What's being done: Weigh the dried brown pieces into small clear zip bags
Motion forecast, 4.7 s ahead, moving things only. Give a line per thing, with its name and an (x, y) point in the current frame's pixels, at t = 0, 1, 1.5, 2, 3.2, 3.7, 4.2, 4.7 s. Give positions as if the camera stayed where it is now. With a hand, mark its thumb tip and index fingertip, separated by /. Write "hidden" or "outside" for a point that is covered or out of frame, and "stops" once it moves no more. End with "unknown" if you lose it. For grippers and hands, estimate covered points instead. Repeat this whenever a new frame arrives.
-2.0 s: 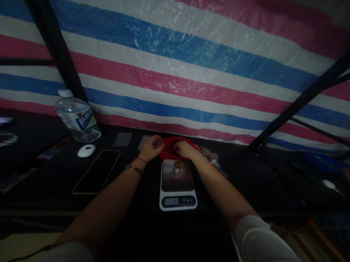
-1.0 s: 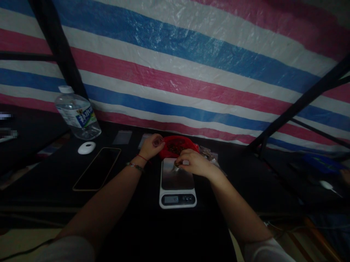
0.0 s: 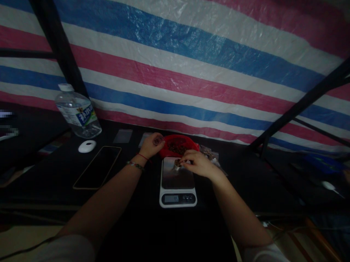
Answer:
small clear measuring cup: (178, 165) (178, 165) (179, 164) (182, 154) (173, 142) (181, 146) (176, 166) (176, 166)
small clear zip bag: (157, 141) (161, 144) (162, 143) (163, 145) (167, 145) (164, 144) stops
left hand: (164, 142)/(163, 139) (169, 148)/(167, 139) (169, 149)/(166, 142) (172, 151)/(169, 145) (174, 153)/(173, 140) (172, 150)/(169, 139) (169, 143)/(163, 132) (168, 146)/(161, 128)
right hand: (183, 164)/(179, 165) (194, 150)/(186, 145) (179, 172)/(176, 155) (180, 159)/(179, 149) (172, 146)/(166, 136) (180, 152)/(175, 140) (174, 152)/(170, 144) (169, 140)/(166, 141)

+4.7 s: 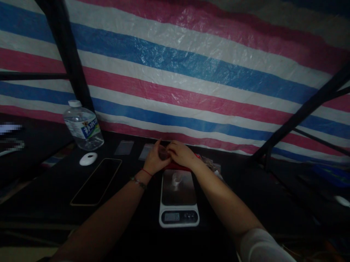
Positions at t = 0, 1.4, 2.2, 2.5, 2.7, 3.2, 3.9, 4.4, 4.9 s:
small clear zip bag: (164, 154) (176, 157) (176, 159) (176, 160) (176, 161) (177, 162) (186, 153) (237, 170) (227, 174)
left hand: (169, 157)/(162, 139) (171, 155)/(172, 154) (169, 154)/(168, 155) (171, 156)/(171, 156) (172, 157)/(172, 158) (174, 158)/(174, 159) (164, 149)/(163, 150) (155, 151)/(147, 146) (143, 151)/(144, 142)
right hand: (170, 152)/(167, 153) (180, 156)/(178, 155) (180, 156)/(179, 156) (179, 158)/(177, 158) (178, 158)/(177, 159) (177, 158)/(175, 159) (193, 148)/(191, 149) (238, 163)/(235, 165) (219, 159)/(216, 155)

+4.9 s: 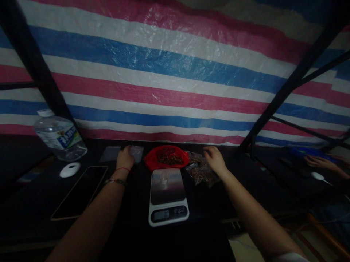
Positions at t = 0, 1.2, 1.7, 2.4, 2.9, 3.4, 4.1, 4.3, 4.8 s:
small clear zip bag: (212, 167) (221, 173) stops
small clear zip bag: (135, 153) (163, 158) (164, 160) (164, 157) (164, 154) (151, 151) (148, 154) stops
left hand: (131, 155)/(131, 146) (159, 158)/(165, 151) (160, 160)/(167, 153) (154, 153)/(156, 145) (158, 159)/(162, 147) (154, 154)/(152, 143) (151, 156)/(150, 149) stops
right hand: (206, 153)/(203, 150) (169, 157)/(163, 155) (169, 159)/(164, 159) (171, 158)/(166, 159) (166, 159)/(165, 151) (169, 155)/(166, 151) (172, 161)/(169, 161) (172, 165)/(168, 163) (171, 165)/(164, 161)

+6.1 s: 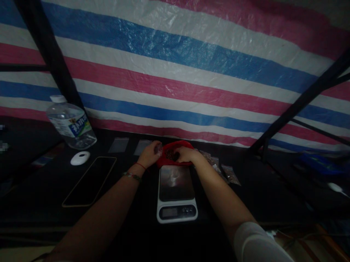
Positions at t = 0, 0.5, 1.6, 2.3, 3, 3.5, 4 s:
small clear zip bag: (158, 148) (156, 159) (162, 156) (158, 150) (152, 146) stops
left hand: (160, 151)/(162, 144) (161, 162)/(163, 161) (166, 156)/(168, 153) (165, 152)/(162, 148) (158, 147)/(156, 143) stops
right hand: (178, 162)/(173, 156) (191, 164)/(186, 162) (179, 161)/(175, 156) (173, 161)/(166, 154) (174, 158)/(170, 156) (173, 174)/(171, 172) (172, 175)/(172, 174)

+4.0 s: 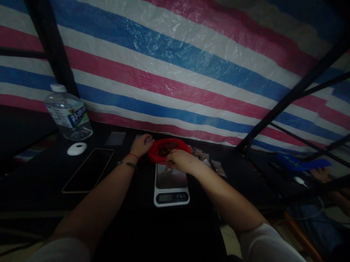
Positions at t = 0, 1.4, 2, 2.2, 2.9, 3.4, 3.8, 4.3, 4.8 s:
small clear zip bag: (148, 140) (148, 140) (148, 139) (148, 140) (149, 140) (147, 139) (142, 137) (141, 137) (145, 139)
left hand: (154, 140)/(152, 138) (153, 140)/(152, 138) (154, 140)/(152, 138) (154, 140)/(153, 139) (154, 140)/(152, 139) (154, 140)/(152, 138) (148, 137)/(147, 136) (147, 136)/(145, 135) (153, 142)/(148, 136)
right hand: (168, 166)/(168, 165) (169, 166)/(166, 165) (167, 165)/(165, 164) (167, 165)/(165, 164) (178, 162)/(173, 164) (173, 161)/(171, 161) (131, 196)/(134, 190) (164, 162)/(163, 163) (169, 151)/(164, 149)

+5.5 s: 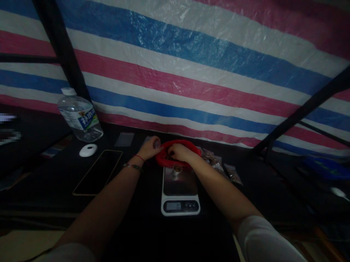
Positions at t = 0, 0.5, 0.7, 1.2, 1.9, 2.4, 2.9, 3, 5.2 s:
small clear measuring cup: (177, 172) (177, 172) (177, 172) (177, 172) (177, 172) (177, 172) (177, 172) (177, 172) (181, 161)

